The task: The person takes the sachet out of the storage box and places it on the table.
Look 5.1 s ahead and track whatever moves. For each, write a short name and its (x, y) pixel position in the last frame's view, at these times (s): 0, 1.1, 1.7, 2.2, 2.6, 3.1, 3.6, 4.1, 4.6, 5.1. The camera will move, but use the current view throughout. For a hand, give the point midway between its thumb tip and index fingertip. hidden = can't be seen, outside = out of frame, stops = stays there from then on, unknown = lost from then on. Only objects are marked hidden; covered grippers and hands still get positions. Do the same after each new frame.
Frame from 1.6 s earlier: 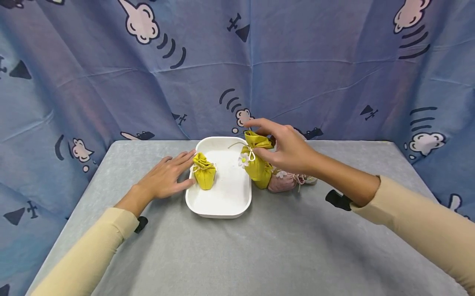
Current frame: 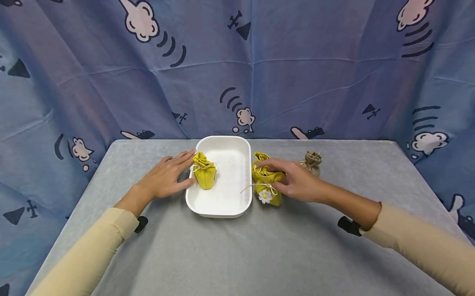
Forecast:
yellow sachet with white daisy: (270, 189) (262, 196) stops
right hand: (272, 175) (268, 163) (247, 158) (229, 157) (219, 158) (209, 162) (205, 162) (209, 161) (210, 159) (213, 156)

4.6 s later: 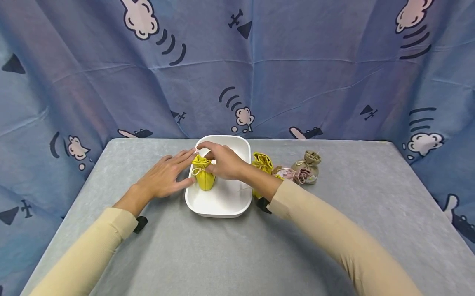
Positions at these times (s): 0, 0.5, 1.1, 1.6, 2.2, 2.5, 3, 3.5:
yellow drawstring sachet: (204, 173) (210, 173) (220, 165) (251, 168) (289, 169) (305, 170) (324, 174) (331, 187)
right hand: (210, 159) (213, 156) (225, 145) (258, 147) (301, 147) (316, 148) (338, 154) (342, 168)

